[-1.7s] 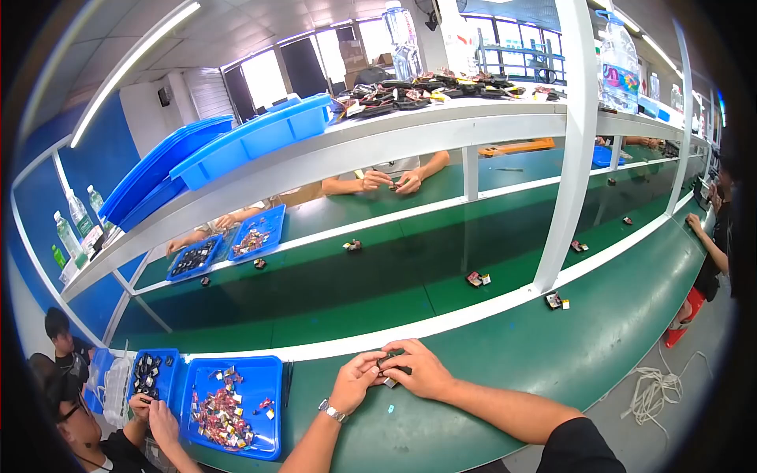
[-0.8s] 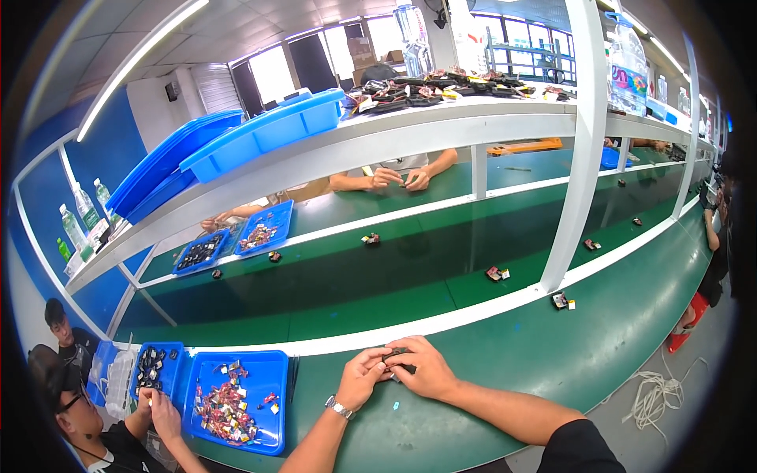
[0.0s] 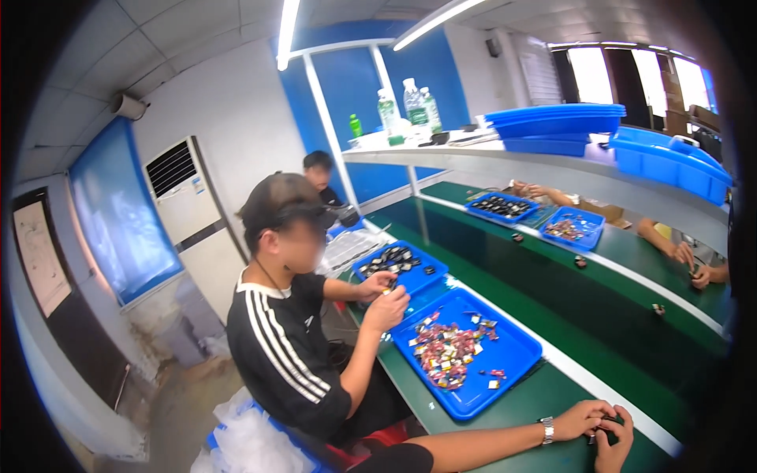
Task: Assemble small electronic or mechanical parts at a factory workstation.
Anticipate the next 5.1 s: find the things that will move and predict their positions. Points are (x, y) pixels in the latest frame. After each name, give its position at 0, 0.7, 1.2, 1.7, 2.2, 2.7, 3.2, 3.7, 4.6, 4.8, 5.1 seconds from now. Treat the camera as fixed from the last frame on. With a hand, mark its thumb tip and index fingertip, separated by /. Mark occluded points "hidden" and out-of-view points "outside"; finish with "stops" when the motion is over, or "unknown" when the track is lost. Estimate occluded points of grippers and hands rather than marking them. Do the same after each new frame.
small black electronic module: (601, 428) (630, 422) (629, 419) (627, 424) (627, 425) (623, 428) (627, 428) (628, 427) (683, 421) hidden hidden
left hand: (599, 422)/(612, 416) (597, 422)/(607, 415) (595, 418)/(606, 410) (595, 418)/(603, 412) (592, 423)/(603, 411) (592, 426)/(603, 413) (588, 422)/(600, 409) (592, 414)/(604, 401) (595, 421)/(604, 418) stops
right hand: (603, 430)/(605, 420) (608, 427)/(613, 422) (602, 426)/(610, 419) (602, 425)/(609, 418) (603, 424)/(607, 421) (600, 431)/(605, 425) (599, 429)/(606, 420) (592, 429)/(607, 415) (656, 420)/(674, 409) (661, 437)/(677, 426) unknown

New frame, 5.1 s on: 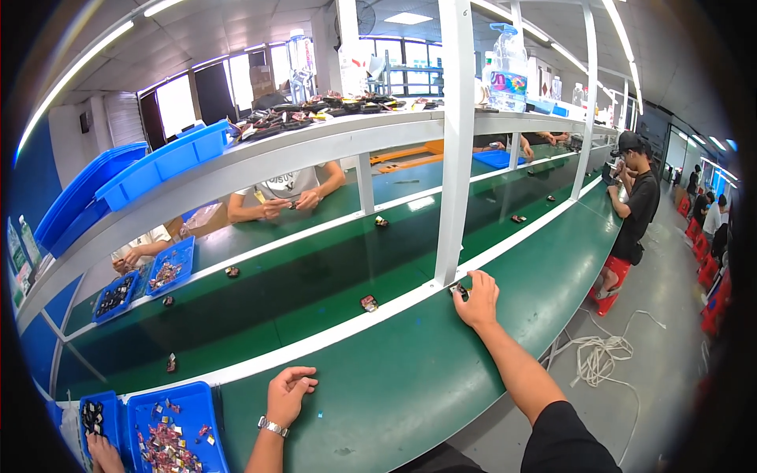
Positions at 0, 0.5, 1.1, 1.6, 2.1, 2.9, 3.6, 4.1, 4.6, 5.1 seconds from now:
small black electronic module: (459, 291) (433, 297) (306, 366) (306, 369) (309, 373) stops
left hand: (306, 380)/(310, 372) (308, 380)/(312, 373) (303, 372)/(302, 358) (304, 376)/(302, 361) (309, 381)/(308, 366) stops
right hand: (457, 291)/(469, 274) (433, 308)/(439, 286) (317, 377)/(308, 355) (324, 375)/(314, 364) (320, 381)/(314, 376) (316, 382)/(311, 377) (318, 383)/(310, 376) (318, 383)/(310, 375) (321, 379)/(317, 373) (325, 380)/(317, 367)

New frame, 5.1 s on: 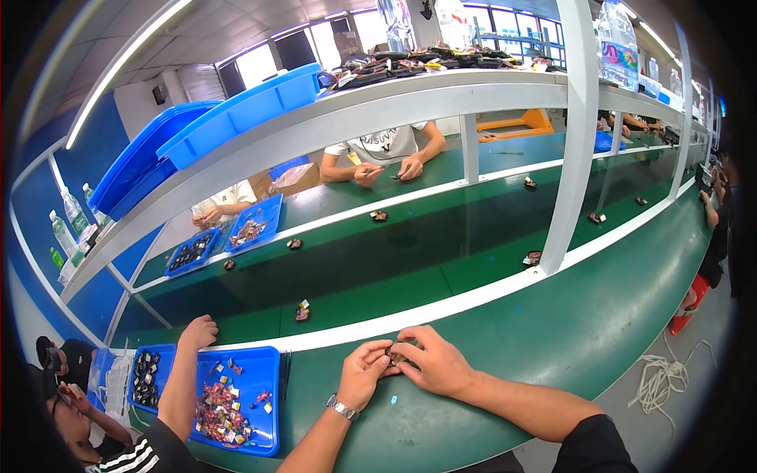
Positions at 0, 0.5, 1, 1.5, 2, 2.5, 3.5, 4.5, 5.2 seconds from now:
small black electronic module: (532, 258) (532, 258) (532, 258) (538, 251) (567, 294) (435, 366) hidden (527, 242) (527, 242)
small black electronic module: (395, 356) (457, 316) (562, 294) stops
small black electronic module: (302, 312) (302, 312) (302, 312) (302, 312) (302, 312) (302, 312) (302, 312) (358, 388) (362, 369)
left hand: (386, 357)/(390, 343) (381, 354)/(384, 339) (384, 357)/(389, 348) (380, 362)/(386, 355) (383, 364)/(389, 359) (411, 372)/(415, 359) (371, 345)/(375, 337) (374, 352)/(386, 346) (374, 351)/(378, 339)
right hand: (404, 364)/(399, 350) (454, 320)/(457, 304) (573, 254)/(572, 246) (549, 247)/(545, 237) (574, 289)/(574, 288) (426, 359)/(425, 358) (501, 236)/(508, 227) (394, 365)/(377, 342) (390, 360)/(386, 352)

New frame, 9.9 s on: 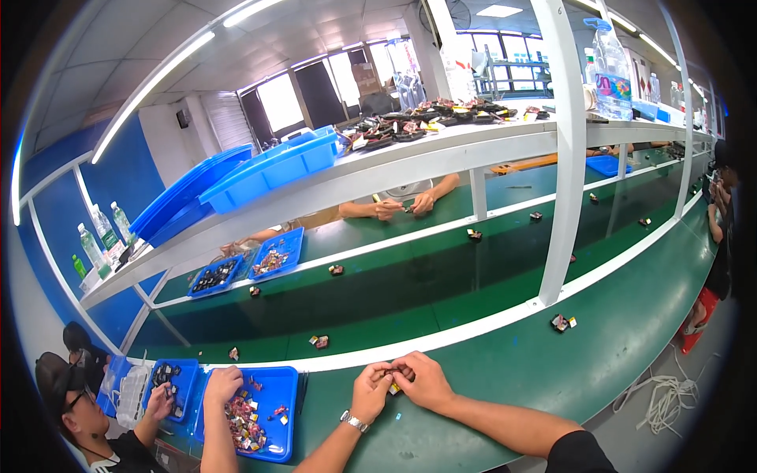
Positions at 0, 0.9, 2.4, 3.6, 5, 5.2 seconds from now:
small black electronic module: (394, 377) (495, 290) stops
small black electronic module: (319, 342) (319, 342) (387, 378) stops
left hand: (390, 376)/(391, 367) (341, 361)/(335, 356) (389, 376)/(393, 364) stops
right hand: (397, 374)/(396, 365) (358, 337)/(367, 322) (400, 384)/(398, 379) (401, 382)/(399, 376) (397, 382)/(393, 376) (398, 383)/(392, 376)

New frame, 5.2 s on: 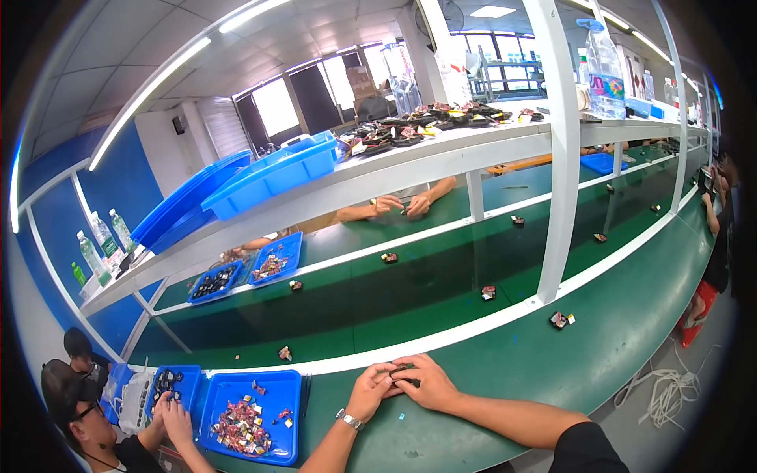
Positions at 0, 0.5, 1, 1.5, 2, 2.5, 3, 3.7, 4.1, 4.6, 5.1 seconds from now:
small black electronic module: (394, 374) (393, 373) (392, 372) (396, 373) (397, 376) (395, 376) (391, 371) (423, 333) (439, 313) stops
small black electronic module: (285, 354) (285, 354) (285, 354) (285, 354) (285, 354) (285, 354) (285, 354) (285, 354) (289, 358) (358, 410) (397, 390)
left hand: (390, 378)/(394, 367) (388, 376)/(391, 366) (389, 376)/(391, 365) (390, 375)/(392, 365) (392, 375)/(395, 364) (391, 375)/(394, 365) (387, 374)/(387, 364) (360, 362)/(358, 359) (344, 359)/(342, 359) (391, 377)/(405, 377) (390, 380)/(402, 375)
right hand: (400, 383)/(395, 376) (401, 381)/(396, 374) (402, 380)/(395, 374) (401, 380)/(398, 372) (407, 379)/(403, 372) (403, 379)/(399, 373) (397, 385)/(394, 372) (392, 328)/(397, 302) (345, 349)/(352, 324) (411, 394)/(397, 366) (410, 394)/(398, 373)

